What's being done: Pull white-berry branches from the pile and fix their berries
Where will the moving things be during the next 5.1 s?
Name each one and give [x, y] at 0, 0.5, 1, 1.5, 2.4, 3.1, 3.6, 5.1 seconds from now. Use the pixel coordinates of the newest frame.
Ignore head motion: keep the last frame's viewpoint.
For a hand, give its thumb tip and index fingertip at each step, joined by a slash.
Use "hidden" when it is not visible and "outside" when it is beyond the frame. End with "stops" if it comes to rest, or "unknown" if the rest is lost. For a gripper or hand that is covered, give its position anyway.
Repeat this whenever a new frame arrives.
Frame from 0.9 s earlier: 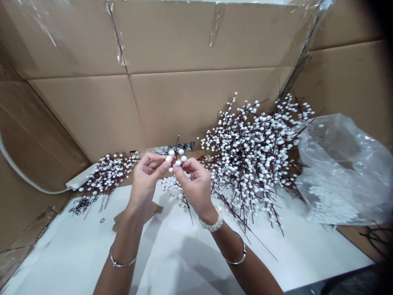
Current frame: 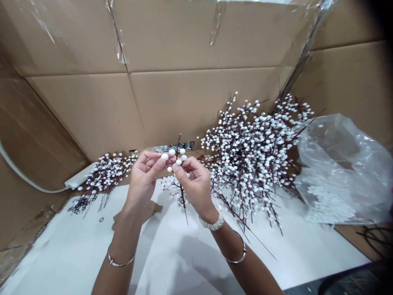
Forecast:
white-berry branch: [181, 175] [180, 175] [180, 177] [179, 177] [184, 165] [203, 172] [194, 187] [184, 195]
left hand: [166, 158]/[161, 158] [166, 160]/[161, 158] [167, 161]/[161, 159] [169, 165]/[163, 163] [184, 174]/[182, 176] [175, 193]/[176, 192] [168, 160]/[169, 155] [165, 160]/[166, 160]
right hand: [174, 166]/[178, 173] [172, 167]/[176, 173] [172, 168]/[177, 174] [172, 168]/[174, 172] [191, 153]/[184, 155] [209, 146]/[203, 152] [187, 159]/[186, 170] [173, 170]/[173, 183]

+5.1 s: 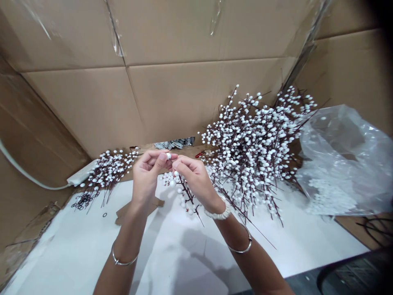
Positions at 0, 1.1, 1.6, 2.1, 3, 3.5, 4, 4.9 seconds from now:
white-berry branch: [186, 188] [183, 190] [179, 189] [180, 190] [181, 191] [182, 193] [182, 184] [98, 165]
white foam berry: [168, 156] [168, 157] [161, 154] [164, 156] [166, 156] [169, 157] [177, 149] hidden
left hand: [166, 154]/[167, 154] [167, 155]/[167, 154] [159, 151]/[160, 153] [163, 151]/[164, 156] [164, 153]/[164, 156] [167, 155]/[166, 157] [153, 151]/[165, 143] [101, 158]/[98, 161]
right hand: [174, 164]/[175, 176] [172, 163]/[173, 177] [169, 168]/[169, 181] [169, 165]/[169, 179] [170, 165]/[172, 179] [172, 163]/[173, 178] [180, 155]/[178, 170] [213, 141]/[206, 132]

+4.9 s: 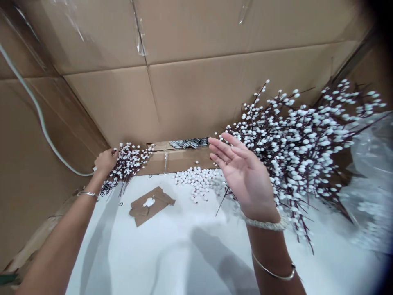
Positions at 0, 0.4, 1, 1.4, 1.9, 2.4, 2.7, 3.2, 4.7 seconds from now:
white-berry branch: hidden hidden hidden hidden [308, 96] [185, 154] [179, 140] [126, 118] [139, 118]
right hand: [232, 146]/[225, 135] [235, 147]/[233, 139] [279, 132]/[274, 139] [259, 158]/[244, 154] [287, 103]/[284, 105] [209, 140]/[198, 143] [196, 124]/[191, 120] [167, 205]/[169, 198] [168, 197]/[167, 195]

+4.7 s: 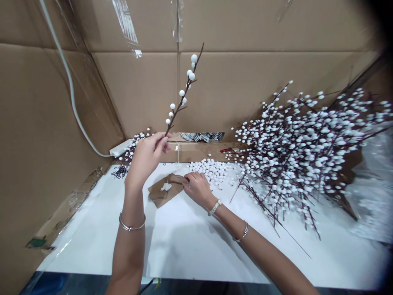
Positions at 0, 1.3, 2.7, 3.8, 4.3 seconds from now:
white-berry branch: [184, 98] [190, 104] [206, 110] [211, 117] [216, 120]
small cardboard strip: [178, 179] [214, 126] [233, 118] [244, 117] [251, 116]
left hand: [166, 139]/[173, 139] [192, 137]/[192, 140] [197, 143]/[196, 146] [197, 144]/[198, 148] [200, 147]/[201, 152]
right hand: [185, 182]/[185, 181] [220, 139]/[221, 130] [237, 133]/[240, 124] [245, 131]/[251, 122] [251, 130]/[257, 122]

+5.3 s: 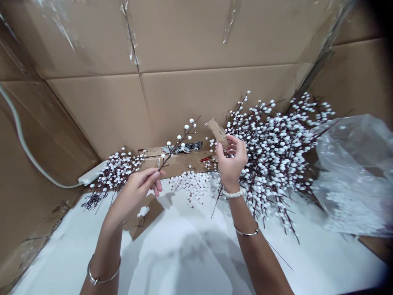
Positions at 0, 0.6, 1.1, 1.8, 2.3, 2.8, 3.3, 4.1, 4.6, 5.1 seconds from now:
white-berry branch: [178, 145] [182, 152] [182, 152] [182, 152] [181, 152] [172, 147] [152, 136] [165, 139] [191, 136] [234, 109]
small cardboard strip: [218, 133] [220, 132] [219, 133] [220, 134] [220, 133] [215, 134] [154, 189] [162, 203] stops
left hand: [161, 172]/[165, 177] [164, 176]/[165, 185] [164, 176]/[166, 184] [163, 176]/[165, 183] [163, 176]/[165, 183] [155, 173]/[157, 179] [137, 168]/[143, 171] [153, 170]/[158, 174] [180, 173]/[182, 183] [187, 201]/[190, 201]
right hand: [221, 145]/[225, 137] [224, 144]/[228, 137] [223, 144]/[227, 137] [224, 145]/[227, 137] [224, 144]/[228, 136] [218, 146]/[222, 138] [162, 191]/[160, 185] [158, 188]/[156, 189] [182, 166]/[175, 167] [218, 145]/[210, 147]

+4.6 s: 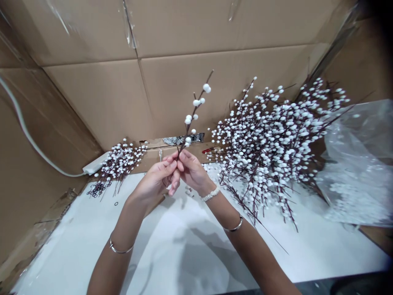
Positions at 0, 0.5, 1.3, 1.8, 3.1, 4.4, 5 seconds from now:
white-berry branch: [191, 123] [237, 93] [228, 92] [169, 125] [171, 131] [164, 132] [180, 115]
white foam berry: hidden hidden hidden [167, 151] [172, 154] [171, 156] [177, 146]
left hand: [179, 161]/[181, 171] [187, 190]/[191, 190] [188, 179]/[192, 176] [167, 154]/[165, 147] [174, 156]/[170, 151] [173, 159]/[170, 154] [177, 163]/[177, 159]
right hand: [181, 153]/[175, 156] [219, 132]/[211, 134] [216, 133]/[208, 137] [178, 156]/[180, 163] [179, 157]/[183, 165] [177, 159]/[180, 166] [182, 151]/[179, 157]

